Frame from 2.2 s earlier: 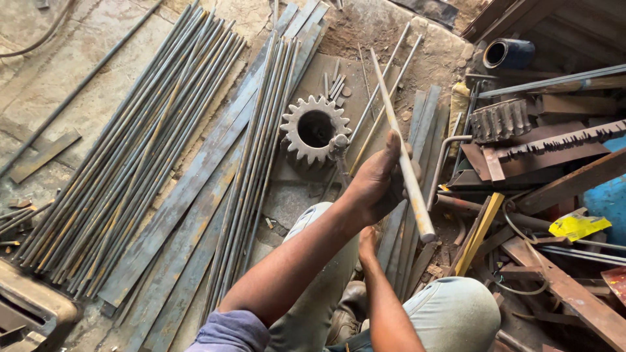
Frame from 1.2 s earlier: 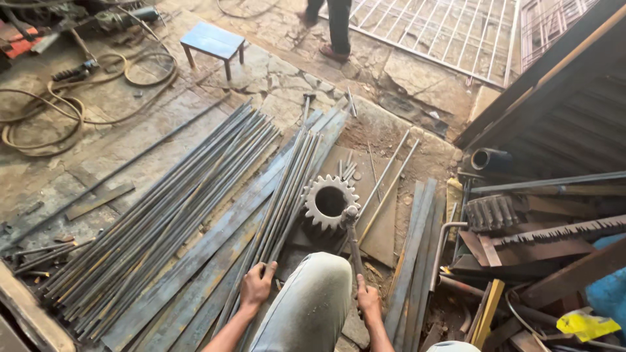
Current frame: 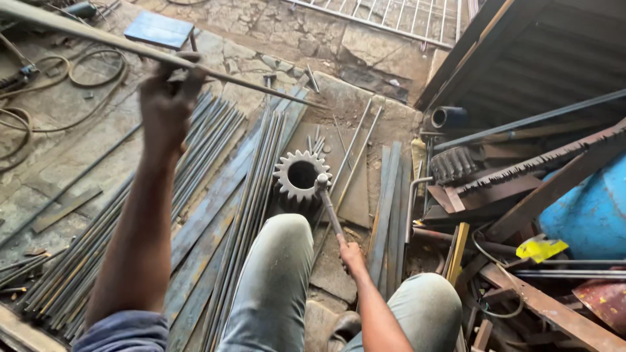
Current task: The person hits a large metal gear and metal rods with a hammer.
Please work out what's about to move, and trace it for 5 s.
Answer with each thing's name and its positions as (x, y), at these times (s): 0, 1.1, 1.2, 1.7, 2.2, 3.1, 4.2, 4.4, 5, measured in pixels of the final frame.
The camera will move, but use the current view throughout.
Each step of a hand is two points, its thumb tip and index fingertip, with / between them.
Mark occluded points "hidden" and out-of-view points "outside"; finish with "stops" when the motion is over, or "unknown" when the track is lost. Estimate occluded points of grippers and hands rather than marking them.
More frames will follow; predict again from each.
long thin metal rod: (176, 62) (328, 160) (329, 161) (332, 161) (333, 161) (334, 160) (358, 129) (360, 122) (302, 172)
hammer with dark handle: (332, 212) (326, 208) (329, 212) (325, 208) (326, 204) (324, 205) (323, 201) (323, 202) (326, 210)
left hand: (194, 87)/(196, 89) (313, 207)/(327, 199) (314, 207)/(329, 205) (321, 215)/(336, 213) (323, 215)/(338, 210) (327, 217)/(342, 213) (360, 165)/(374, 169) (363, 152)/(379, 162) (290, 199)/(289, 209)
right hand: (338, 234)/(341, 257) (334, 232)/(336, 254) (334, 232)/(336, 254) (334, 233)/(336, 255) (334, 236)/(335, 254) (333, 244)/(334, 255) (332, 248)/(336, 256) (331, 253)/(335, 260) (334, 239)/(332, 254)

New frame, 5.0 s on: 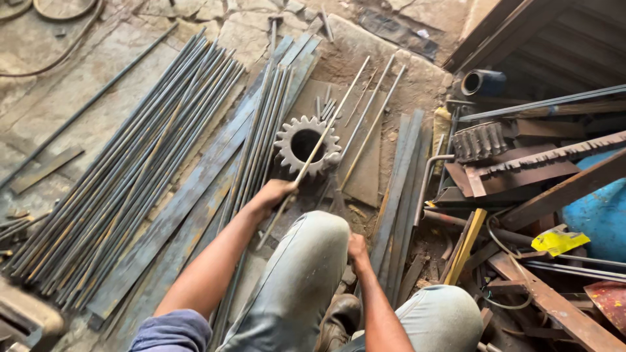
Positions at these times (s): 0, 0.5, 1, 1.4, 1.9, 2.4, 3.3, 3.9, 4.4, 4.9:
long thin metal rod: (314, 154) (293, 179) (265, 217) (260, 228) (276, 200) (317, 164) (360, 174) (364, 176) stops
hammer with dark handle: (337, 194) (369, 162) (342, 158) (361, 134) (330, 192) stops
left hand: (299, 184)/(297, 195) (222, 272)/(222, 271) (180, 327)/(180, 324) outside (216, 289)/(214, 284) (274, 228)/(285, 228) (334, 243)/(352, 224) (341, 254)/(355, 221) (348, 254)/(353, 221) (355, 255)/(356, 219)
right hand: (344, 226)/(341, 241) (367, 209)/(360, 221) (348, 194)/(345, 212) (355, 172)/(349, 190) (340, 214)/(344, 233) (334, 216)/(337, 238) (334, 218)/(334, 238) (337, 218)/(335, 240) (338, 220)/(337, 242) (337, 230)/(336, 241)

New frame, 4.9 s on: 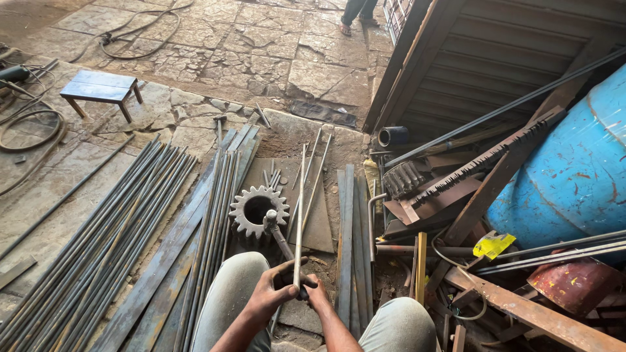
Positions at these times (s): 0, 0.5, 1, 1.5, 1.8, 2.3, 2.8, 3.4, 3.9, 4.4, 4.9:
long thin metal rod: (300, 217) (300, 217) (301, 217) (312, 213) (318, 205) (317, 190) (298, 195) (275, 210) (272, 218) (279, 222) (305, 191)
hammer with dark handle: (283, 244) (283, 245) (281, 244) (286, 248) (290, 249) (291, 250) (286, 252) (316, 217) (307, 241) (308, 254) (300, 245)
left hand: (298, 288)/(303, 260) (299, 288)/(304, 259) (299, 288)/(306, 260) (309, 277)/(324, 258) (322, 259)/(341, 255) (327, 225)/(345, 235) (300, 227)/(319, 239) (235, 306)/(236, 317) (231, 318)/(234, 331) (273, 255)/(281, 265) (307, 203)/(322, 213)
right hand: (299, 281)/(300, 292) (298, 282)/(301, 291) (298, 281)/(299, 287) (319, 287)/(326, 285) (340, 280)/(346, 272) (339, 279)/(338, 273) (317, 280)/(309, 288) (322, 258)/(316, 272) (312, 268)/(317, 287) (316, 282)/(321, 292) (313, 287)/(320, 280)

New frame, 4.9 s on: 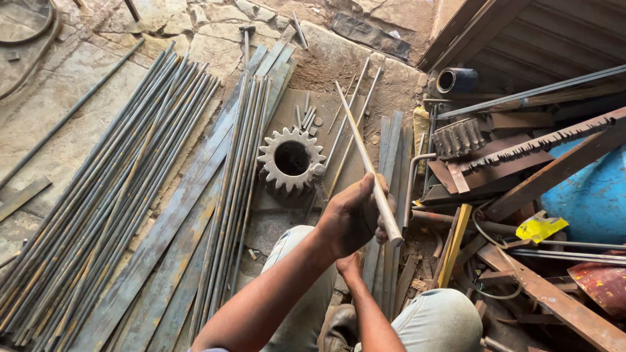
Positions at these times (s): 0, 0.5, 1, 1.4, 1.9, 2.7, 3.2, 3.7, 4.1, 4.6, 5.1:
long thin metal rod: (366, 158) (285, 192) (286, 173) (282, 181) (282, 184) (278, 187) (281, 185) (281, 184) (283, 185) (256, 222) (246, 225)
hammer with dark handle: (324, 198) (321, 208) (323, 208) (321, 208) (324, 207) (322, 208) (322, 206) (322, 208) (326, 209) (347, 167) (336, 162)
left hand: (366, 173)/(385, 189) (283, 205)/(281, 219) (247, 241)/(245, 242) (235, 253)/(235, 255) (232, 257)/(232, 259) (233, 256)/(233, 258) (231, 257)/(231, 260) (231, 257)/(230, 260) (231, 258)/(230, 260) (212, 278)/(210, 276) (187, 306)/(184, 303)
right hand: (334, 243)/(341, 235) (328, 238)/(334, 246) (328, 234)/(331, 252) (331, 231)/(329, 252) (333, 230)/(329, 249) (330, 231)/(327, 251) (331, 231)/(327, 251) (331, 231)/(326, 251) (336, 230)/(331, 251) (353, 208)/(346, 221) (345, 198)/(338, 213)

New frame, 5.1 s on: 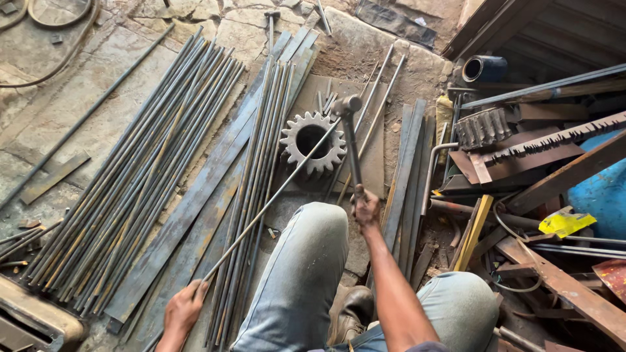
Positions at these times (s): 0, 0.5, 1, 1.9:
long thin metal rod: (262, 211) (254, 224) (300, 158) (298, 160)
hammer with dark handle: (353, 152) (338, 173) (339, 191) (337, 191)
left hand: (205, 285)/(201, 282) (195, 292)/(189, 285) (255, 237)/(252, 227) (243, 243)/(241, 244)
right hand: (361, 187)/(353, 203) (346, 202)/(350, 216) (347, 215)/(352, 229) (345, 215)/(349, 228)

